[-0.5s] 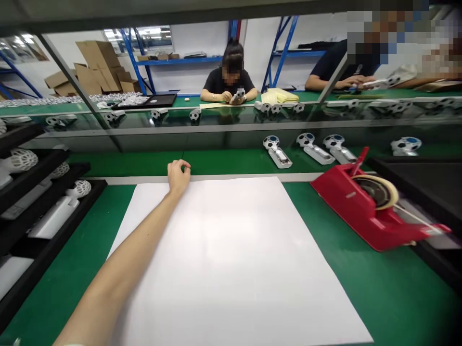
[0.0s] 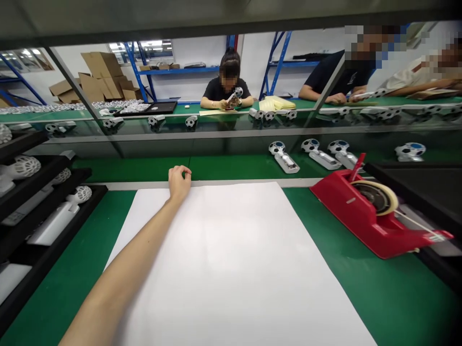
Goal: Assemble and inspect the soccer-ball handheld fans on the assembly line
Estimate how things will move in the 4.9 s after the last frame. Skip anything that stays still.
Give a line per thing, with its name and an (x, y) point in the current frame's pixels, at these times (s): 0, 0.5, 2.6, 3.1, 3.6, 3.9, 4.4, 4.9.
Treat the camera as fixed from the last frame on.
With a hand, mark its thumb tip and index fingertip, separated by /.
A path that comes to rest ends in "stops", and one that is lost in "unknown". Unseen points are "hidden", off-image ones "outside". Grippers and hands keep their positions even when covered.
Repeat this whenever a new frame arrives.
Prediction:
soccer-ball handheld fan: hidden hidden (95, 159) (102, 157) (187, 162) (221, 134) (217, 135) (235, 128)
left hand: (187, 174)/(191, 175) (188, 175)/(191, 176) (131, 157)/(123, 154) (114, 162)/(104, 159) (166, 147)/(174, 149) (179, 90)/(206, 102) (178, 81)/(192, 80) (253, 122)/(208, 67)

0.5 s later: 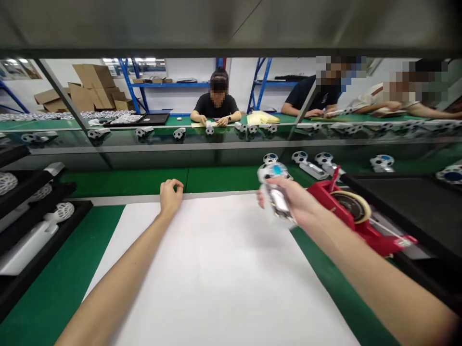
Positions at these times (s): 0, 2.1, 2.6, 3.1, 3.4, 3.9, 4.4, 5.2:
soccer-ball handheld fan: hidden (80, 171) (88, 168) (178, 176) (211, 154) (208, 153) (225, 146) (228, 143)
left hand: (179, 187)/(183, 188) (120, 168)/(112, 165) (101, 173)/(91, 170) (158, 161)/(166, 162) (172, 115)/(197, 126) (170, 105)/(184, 104) (241, 143)/(200, 91) (225, 128)/(199, 98)

